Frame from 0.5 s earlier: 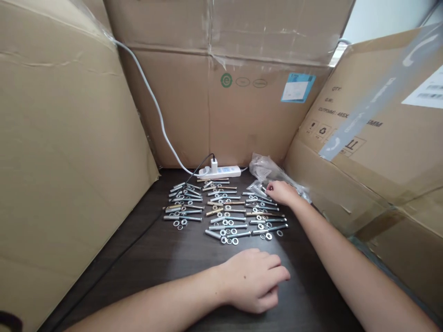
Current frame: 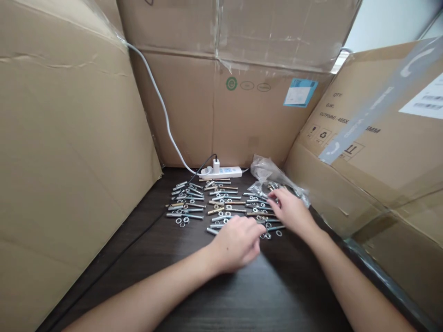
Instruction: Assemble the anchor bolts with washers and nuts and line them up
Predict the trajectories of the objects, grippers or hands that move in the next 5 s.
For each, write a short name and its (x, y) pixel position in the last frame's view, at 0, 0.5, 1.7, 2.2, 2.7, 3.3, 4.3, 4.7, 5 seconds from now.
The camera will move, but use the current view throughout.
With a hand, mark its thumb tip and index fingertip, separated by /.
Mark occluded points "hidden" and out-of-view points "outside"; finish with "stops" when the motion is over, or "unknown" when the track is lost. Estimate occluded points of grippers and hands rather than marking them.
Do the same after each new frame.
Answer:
silver anchor bolt: (271, 201) (249, 224) (246, 227) (246, 229) (247, 230) (247, 230) (252, 231) stops
left hand: (256, 243)/(261, 237) (238, 228)/(240, 223) (240, 230)/(241, 227) (238, 228)/(241, 228) (237, 231)/(244, 228) (238, 228)/(243, 229) (239, 232)/(247, 230) (239, 232)/(248, 229) (239, 233)/(243, 233)
right hand: (270, 200)/(268, 199) (250, 228)/(246, 226) (243, 230)/(241, 227) (243, 233)/(240, 229) (245, 233)/(243, 229) (245, 234)/(242, 228) (250, 235)/(246, 232) stops

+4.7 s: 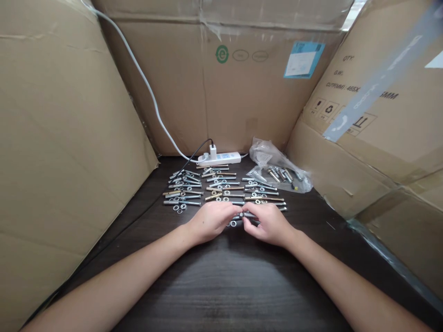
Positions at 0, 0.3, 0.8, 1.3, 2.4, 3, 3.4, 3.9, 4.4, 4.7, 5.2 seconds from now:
left hand: (235, 216)/(244, 214) (234, 217)/(239, 217) (234, 216)/(243, 215) (235, 215)/(238, 218) (235, 216)/(236, 219) (235, 217)/(239, 217) (235, 217)/(240, 214) (235, 218)/(240, 217) (235, 217)/(241, 214) (235, 219)/(241, 218) (235, 217)/(237, 216)

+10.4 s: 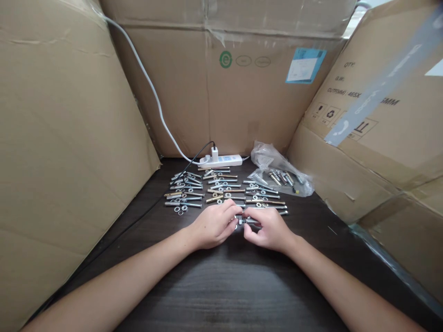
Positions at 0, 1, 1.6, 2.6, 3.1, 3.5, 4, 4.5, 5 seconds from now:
left hand: (235, 222)/(241, 219) (237, 225)/(234, 225) (240, 220)/(240, 232) (241, 217)/(241, 233) (244, 230)/(242, 230) (241, 222)/(240, 230) (244, 218)/(243, 231) stops
right hand: (247, 227)/(243, 223) (247, 226)/(244, 223) (246, 225)/(243, 220) (245, 227)/(238, 221) (244, 228)/(239, 222) (242, 230)/(236, 221) (241, 234)/(233, 219) (240, 232)/(233, 215) (249, 224)/(252, 224)

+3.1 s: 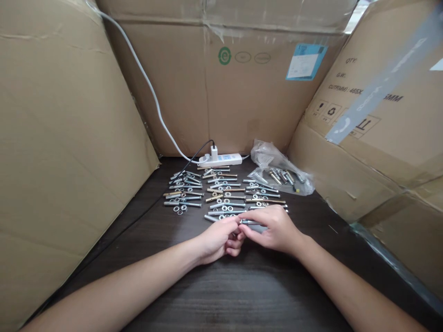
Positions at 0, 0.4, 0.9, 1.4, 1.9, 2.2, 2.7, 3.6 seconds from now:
silver anchor bolt: (249, 222) (249, 225) (248, 226) (248, 224) (251, 219) (251, 223) (264, 203) (185, 218)
silver bolt sleeve: hidden hidden hidden hidden hidden hidden (241, 212) (172, 213)
left hand: (245, 230)/(242, 230) (241, 222)/(241, 230) (245, 218)/(244, 231) (248, 218)/(241, 230) (245, 216)/(242, 230) (247, 221)/(242, 230) (241, 208)/(239, 222) (171, 215)/(170, 213)
right hand: (244, 228)/(239, 222) (242, 230)/(236, 221) (241, 233)/(233, 219) (240, 232)/(233, 215) (249, 224)/(252, 224) (247, 228)/(251, 230) (261, 205)/(272, 218) (189, 220)/(194, 216)

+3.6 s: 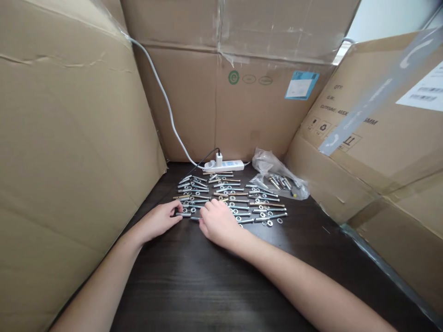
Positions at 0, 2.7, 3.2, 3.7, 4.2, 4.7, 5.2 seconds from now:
left hand: (183, 216)/(181, 215) (187, 218)/(191, 216) (189, 220)/(193, 219) (188, 219)/(195, 217) (193, 212)/(197, 214) (219, 198)/(223, 201) (235, 221)/(237, 224)

